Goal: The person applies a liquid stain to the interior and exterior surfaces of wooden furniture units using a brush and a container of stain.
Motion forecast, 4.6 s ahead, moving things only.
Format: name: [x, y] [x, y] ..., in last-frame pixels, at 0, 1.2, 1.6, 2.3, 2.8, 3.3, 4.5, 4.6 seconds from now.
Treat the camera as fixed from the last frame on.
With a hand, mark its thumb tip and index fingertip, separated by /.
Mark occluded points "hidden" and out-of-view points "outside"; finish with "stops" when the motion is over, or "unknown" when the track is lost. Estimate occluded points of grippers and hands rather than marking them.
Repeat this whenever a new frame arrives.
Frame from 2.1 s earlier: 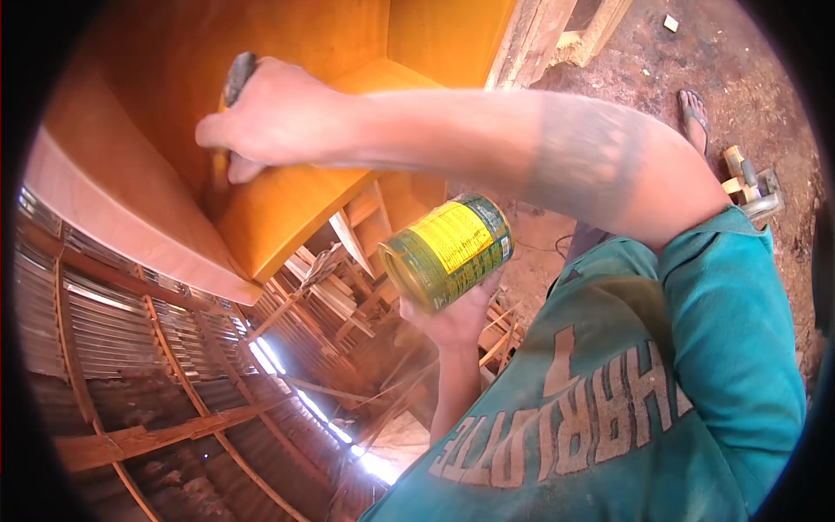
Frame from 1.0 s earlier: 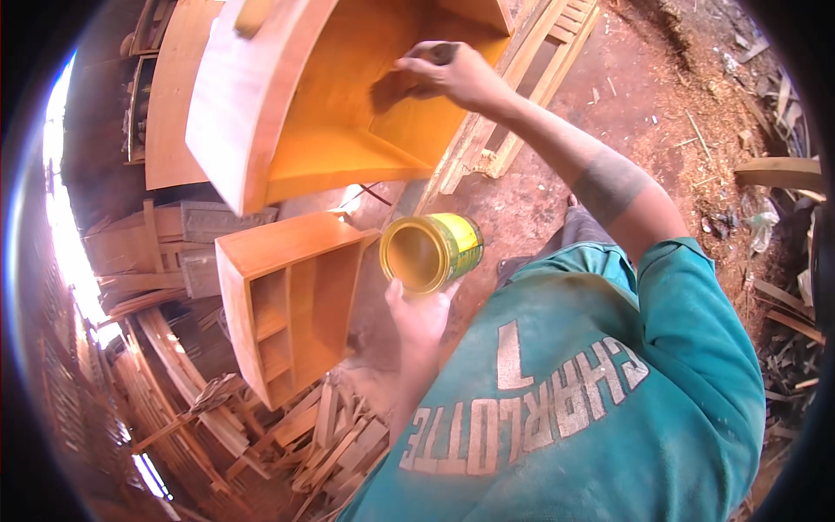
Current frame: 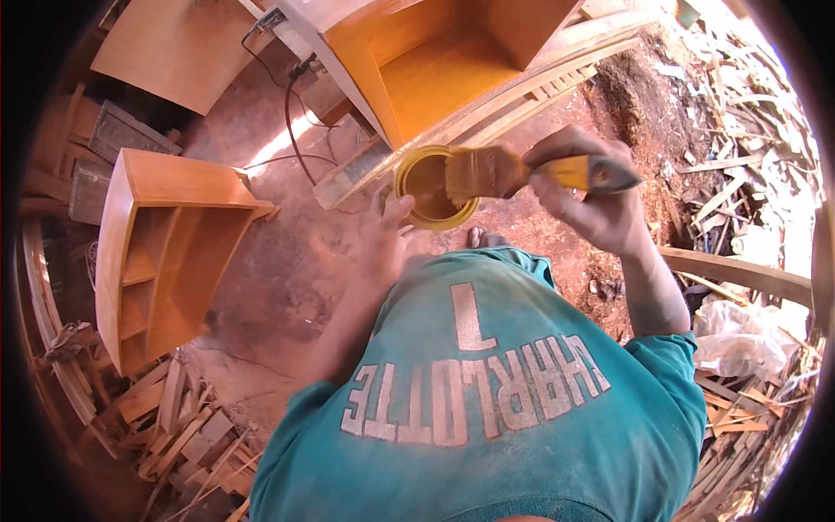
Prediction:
yellow and green stain can: [434, 188] [419, 191] [395, 227] [390, 231] [398, 232] [397, 234] [397, 228] [399, 224]
paintbrush with yellow and black handle: [535, 172] [577, 66] [516, 57] hidden hidden hidden [576, 6] hidden
left hand: [403, 196]/[404, 177] [397, 203]/[392, 186] [372, 241]/[368, 222] [366, 247]/[363, 227] [371, 249]/[369, 229] [377, 251]/[376, 230] [374, 247]/[367, 224] [377, 244]/[370, 222]
right hand: [535, 180]/[535, 163] [586, 70]/[578, 56] [503, 80]/[508, 65] [512, 4]/outside outside outside [557, 17]/[569, 12] [521, 58]/[526, 44]

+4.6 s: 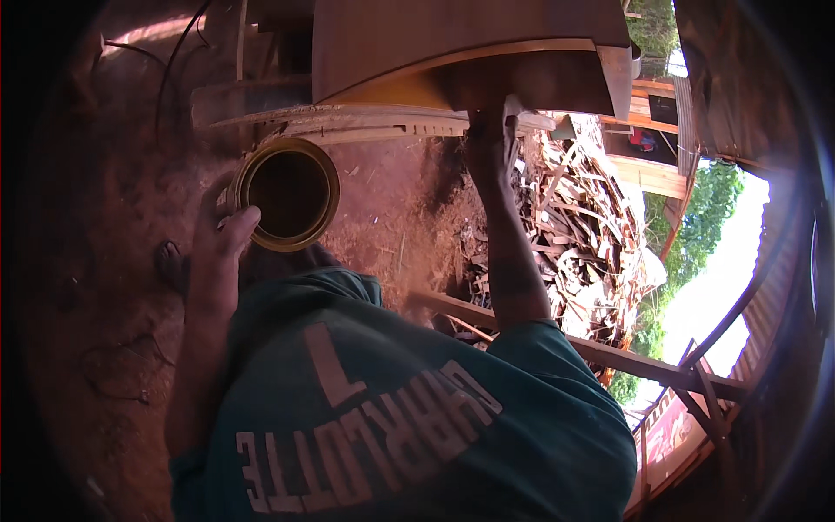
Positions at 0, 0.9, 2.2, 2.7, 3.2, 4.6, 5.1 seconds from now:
yellow and green stain can: [282, 193] [285, 199] [260, 167] [265, 156] [307, 156] [270, 166] [290, 165]
paintbrush with yellow and black handle: hidden hidden [472, 136] [530, 141] [563, 165] [614, 180] [673, 191]
left hand: [250, 208]/[238, 174] [255, 216]/[238, 188] [223, 167]/[237, 146] [233, 143]/[250, 129] [286, 139]/[298, 123] [234, 148]/[262, 143] [270, 186]/[273, 147]
right hand: [494, 110]/[506, 104] [465, 66]/[469, 74] [489, 146]/[481, 136] [542, 146]/[533, 130] [567, 176]/[565, 158] [600, 185]/[613, 173] [681, 194]/[669, 176]

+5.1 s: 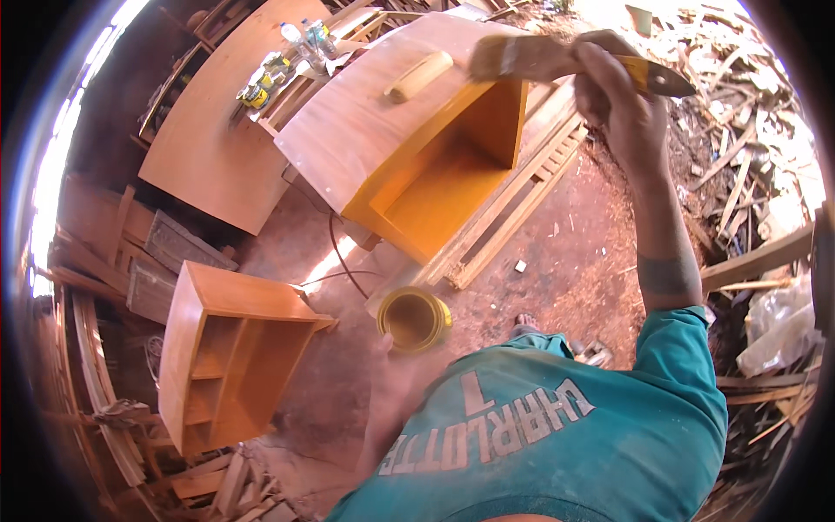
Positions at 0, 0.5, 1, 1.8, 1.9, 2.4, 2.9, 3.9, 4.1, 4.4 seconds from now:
yellow and green stain can: [414, 318] [425, 318] [388, 321] [370, 323] [366, 324] [333, 306] [332, 310] [329, 301] [320, 302] [311, 299]
paintbrush with yellow and black handle: [577, 63] [434, 34] outside [381, 39] [428, 8] outside outside [364, 17] [353, 47] [389, 5]
left hand: [399, 339]/[406, 313] [398, 340]/[421, 316] [360, 338]/[384, 314] [341, 345]/[360, 319] [336, 345]/[354, 320] [307, 324]/[324, 301] [303, 332]/[316, 313] [298, 321]/[315, 303] [291, 322]/[310, 303] [283, 319]/[300, 299]
right hand: [580, 51]/[555, 62] [439, 9]/[445, 20] outside [349, 11]/[381, 5] outside outside outside [341, 27]/[356, 28] [347, 25]/[357, 27] [373, 10]/[389, 21]

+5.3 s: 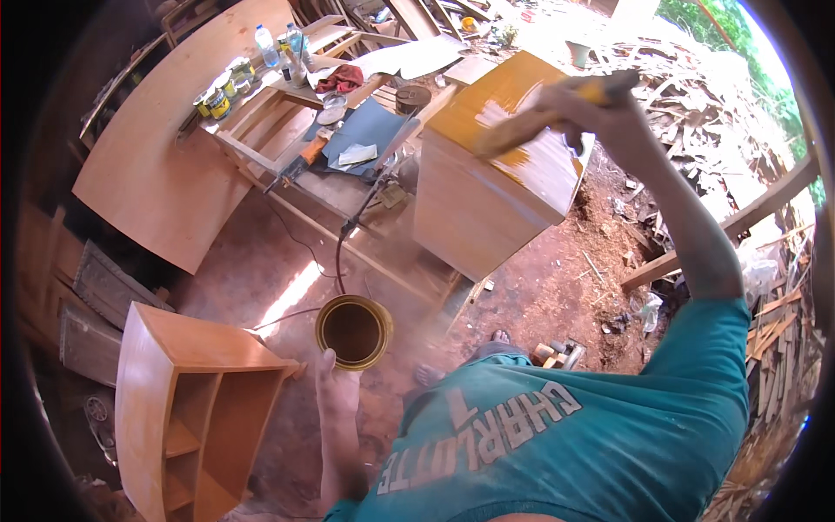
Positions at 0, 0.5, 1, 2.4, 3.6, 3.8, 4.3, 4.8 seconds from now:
yellow and green stain can: [354, 331] [356, 327] [356, 325] [355, 323] [359, 299] [362, 299] [361, 305] [361, 316]
paintbrush with yellow and black handle: [555, 112] [659, 166] [586, 144] [612, 121] [608, 74] [554, 46] [534, 46] [561, 52]
left hand: [329, 349]/[337, 324] [326, 346]/[337, 322] [322, 345]/[333, 321] [323, 343]/[334, 316] [331, 317]/[341, 296] [332, 320]/[341, 298] [331, 325]/[342, 303] [330, 339]/[342, 317]
right hand: [537, 87]/[531, 103] [626, 134]/[628, 150] [557, 122]/[568, 141] [612, 104]/[603, 119] [597, 44]/[595, 60] [559, 25]/[560, 44] [530, 33]/[533, 39] [535, 27]/[549, 47]

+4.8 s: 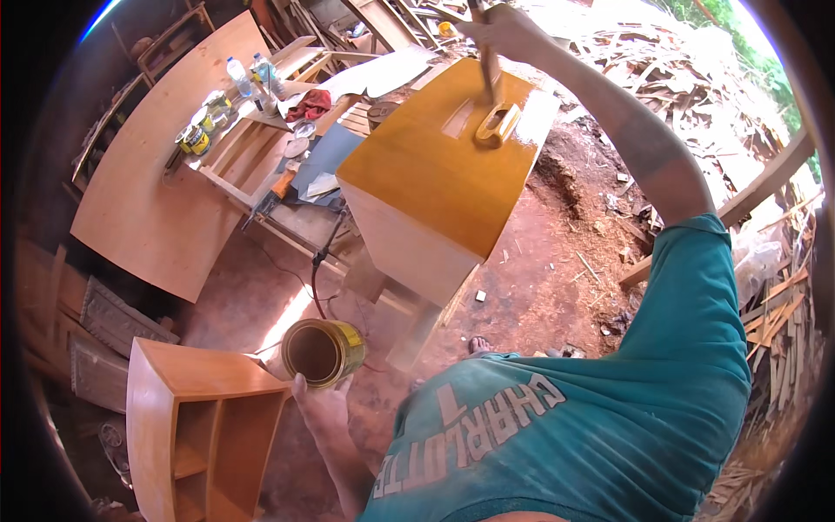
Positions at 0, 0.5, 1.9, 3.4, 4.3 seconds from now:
yellow and green stain can: [322, 352] [309, 354] [309, 367] [461, 393] [414, 385]
paintbrush with yellow and black handle: [487, 52] [497, 43] [477, 65] [578, 356] [489, 376]
left hand: [292, 377]/[307, 353] [279, 375]/[295, 351] [284, 388]/[295, 363] [444, 418]/[436, 390] [396, 399]/[390, 378]
right hand: [450, 32]/[474, 49] [476, 23]/[496, 38] [436, 49]/[475, 56] [591, 357]/[586, 345] [503, 376]/[497, 367]

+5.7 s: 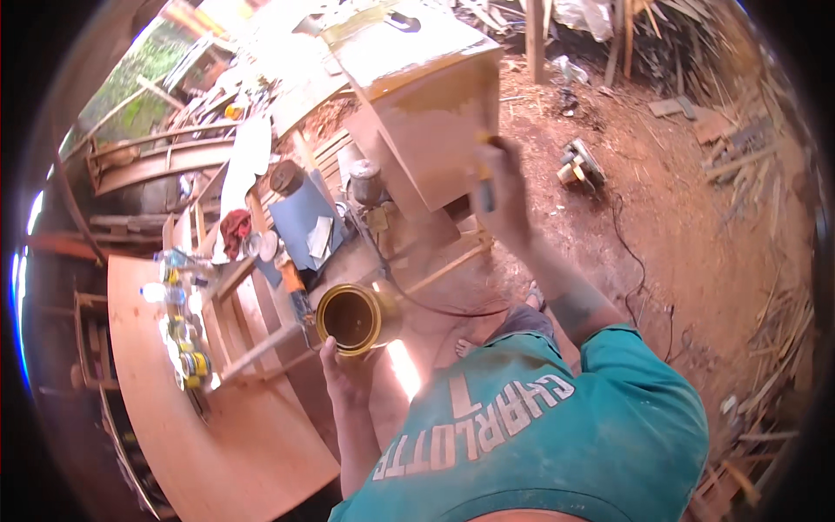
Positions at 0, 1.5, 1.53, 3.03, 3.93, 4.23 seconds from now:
yellow and green stain can: [357, 318] [323, 307] [323, 307] [324, 329] [339, 332] [343, 332]
paintbrush with yellow and black handle: [485, 170] [477, 201] [469, 196] [480, 165] [512, 129] [480, 204]
left hand: [328, 337]/[347, 316] [288, 327]/[311, 297] [290, 328]/[311, 298] [291, 350]/[311, 324] [307, 351]/[328, 326] [313, 345]/[338, 319]
right hand: [463, 184]/[462, 165] [463, 180]/[473, 174] [454, 178]/[466, 170] [487, 165]/[476, 162] [512, 139]/[496, 134] [483, 193]/[484, 184]

